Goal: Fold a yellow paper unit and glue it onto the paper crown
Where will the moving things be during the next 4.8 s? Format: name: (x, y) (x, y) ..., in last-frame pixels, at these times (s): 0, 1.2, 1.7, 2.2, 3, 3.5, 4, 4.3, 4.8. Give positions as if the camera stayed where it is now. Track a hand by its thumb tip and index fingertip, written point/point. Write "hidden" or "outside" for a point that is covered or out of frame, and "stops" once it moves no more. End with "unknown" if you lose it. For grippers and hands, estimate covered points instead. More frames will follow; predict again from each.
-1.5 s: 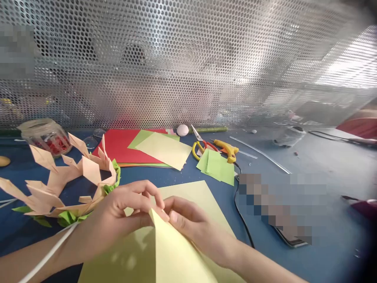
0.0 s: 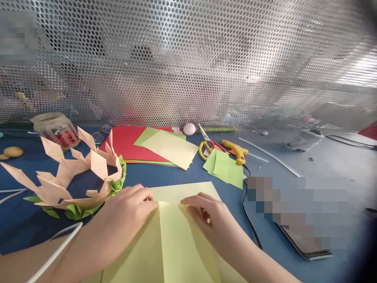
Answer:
yellow paper piece for folding: (183, 244) (180, 238) (183, 237) (190, 230) (191, 230) (193, 230) (194, 227) (194, 228) (198, 229)
flat yellow paper half-sheet: (140, 245) (141, 239) (141, 238) (145, 228) (145, 228) (146, 227) stops
left hand: (142, 208)/(156, 218) (139, 221)/(160, 206) (141, 251)/(163, 226) (172, 272)/(168, 211) (178, 272)/(169, 210) (168, 272)/(169, 223) (142, 252)/(172, 229) (146, 256)/(171, 236) (143, 278)/(183, 275)
right hand: (190, 207)/(178, 208) (191, 209)/(175, 210) (191, 209)/(178, 209) (196, 205)/(186, 202) (199, 211)/(194, 215) (197, 216)/(194, 213) (199, 219)/(198, 221) (199, 219)/(198, 222) (202, 220)/(202, 223)

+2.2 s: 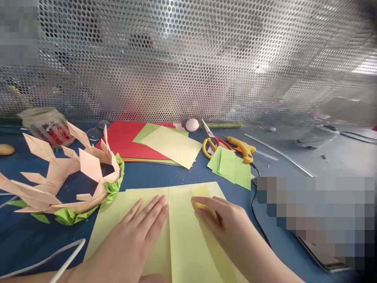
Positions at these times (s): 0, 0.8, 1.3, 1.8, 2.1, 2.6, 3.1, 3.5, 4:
yellow paper piece for folding: (194, 236) (195, 236) (197, 235) (198, 233) (198, 234) (202, 234) (205, 234) (207, 229) (205, 225)
flat yellow paper half-sheet: (144, 234) (144, 234) (145, 233) (146, 231) (145, 231) (147, 231) (143, 227) (141, 220) (141, 220)
left hand: outside/(169, 214) outside/(171, 214) outside/(171, 228) (141, 260)/(174, 234) (145, 266)/(173, 243) outside (144, 275)/(177, 261) (137, 264)/(174, 244) outside/(176, 245)
right hand: (200, 208)/(189, 204) (203, 215)/(198, 219) (201, 220)/(198, 216) (204, 224)/(202, 225) (203, 224)/(203, 226) (207, 225)/(207, 228) (210, 247)/(215, 244) (216, 244)/(211, 240) (218, 241)/(214, 240)

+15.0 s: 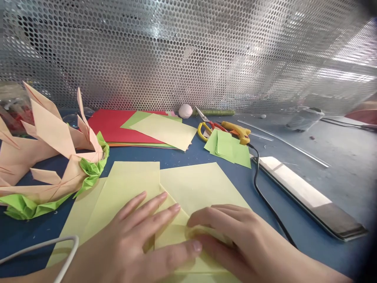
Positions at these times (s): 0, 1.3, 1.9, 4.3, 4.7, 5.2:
yellow paper piece for folding: (181, 236) (185, 233) (187, 231) (187, 239) (190, 238) (192, 237)
left hand: (160, 250)/(198, 243) (163, 257)/(192, 255) (155, 265)/(197, 259) (173, 249)/(199, 218) (174, 248)/(196, 222) (175, 251)/(196, 217)
right hand: (198, 229)/(189, 236) (213, 260)/(218, 262) (219, 260)/(223, 259) (217, 240)/(185, 233) (233, 259)/(200, 218) unknown

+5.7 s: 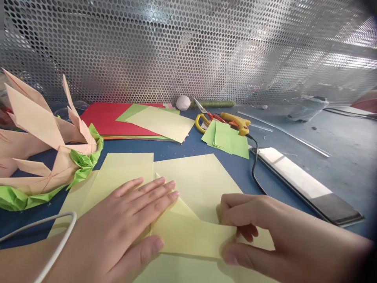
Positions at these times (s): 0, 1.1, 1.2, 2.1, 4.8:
left hand: (166, 237)/(181, 198) (157, 230)/(193, 212) (157, 231)/(194, 214) (162, 235)/(192, 209) (153, 232)/(189, 215)

